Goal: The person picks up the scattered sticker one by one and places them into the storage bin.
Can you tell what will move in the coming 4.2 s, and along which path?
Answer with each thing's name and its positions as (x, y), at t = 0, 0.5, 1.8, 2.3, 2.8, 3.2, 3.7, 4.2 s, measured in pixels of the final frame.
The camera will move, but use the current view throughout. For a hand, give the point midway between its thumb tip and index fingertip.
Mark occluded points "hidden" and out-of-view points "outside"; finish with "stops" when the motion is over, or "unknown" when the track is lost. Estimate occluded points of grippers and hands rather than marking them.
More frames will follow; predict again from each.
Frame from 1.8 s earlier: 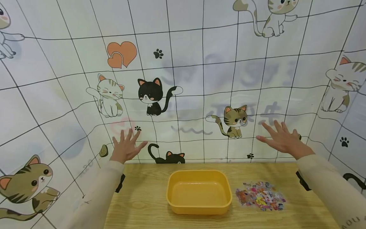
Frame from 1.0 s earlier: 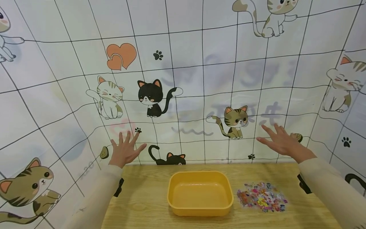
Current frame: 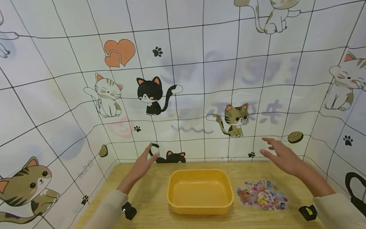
left hand: (157, 148) (168, 170) (179, 185) stops
right hand: (264, 144) (261, 154) (269, 186) (267, 190) (272, 189) (273, 192) (274, 191) (276, 193)

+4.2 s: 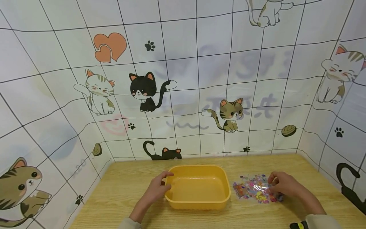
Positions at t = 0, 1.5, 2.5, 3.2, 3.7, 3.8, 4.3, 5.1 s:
clear sticker sheet with yellow cartoon figure: (262, 188) (260, 172) (254, 165) (242, 165) (227, 166) (224, 166) (212, 172) (195, 180)
right hand: (271, 187) (274, 171) (268, 164) (254, 164) (239, 163) (237, 163) (221, 166) (202, 172)

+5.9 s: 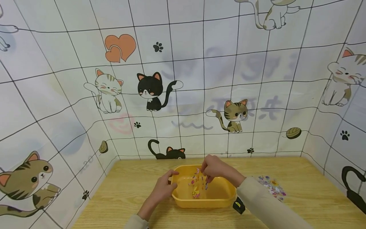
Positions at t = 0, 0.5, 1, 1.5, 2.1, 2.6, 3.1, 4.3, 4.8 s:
right hand: (204, 173) (210, 177) (212, 180) (213, 184) (214, 186) (214, 186) (214, 186) (227, 172) (241, 171)

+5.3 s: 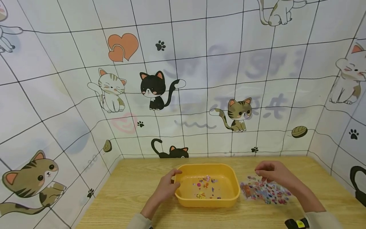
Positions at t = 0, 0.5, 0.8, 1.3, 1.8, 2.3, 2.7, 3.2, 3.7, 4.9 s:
right hand: (258, 172) (268, 174) (275, 177) (278, 181) (278, 183) (280, 184) stops

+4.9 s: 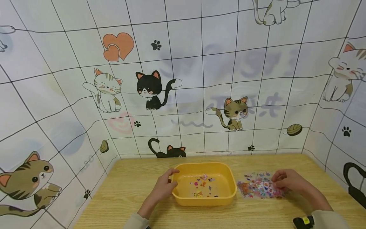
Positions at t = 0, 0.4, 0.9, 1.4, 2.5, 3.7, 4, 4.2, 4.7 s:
clear sticker sheet with small colorful dots: hidden (263, 184) (263, 182) (263, 178) (263, 172) (261, 167) (258, 166) (256, 167) (249, 168)

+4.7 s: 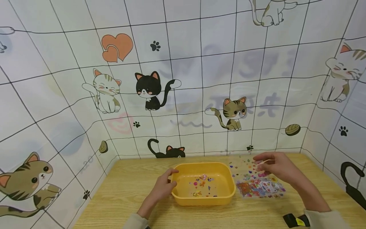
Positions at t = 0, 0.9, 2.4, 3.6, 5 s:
clear sticker sheet with small colorful dots: (248, 167) (225, 172) (203, 181) (201, 185) (200, 186)
right hand: (258, 163) (235, 167) (205, 169) (208, 173) (210, 176)

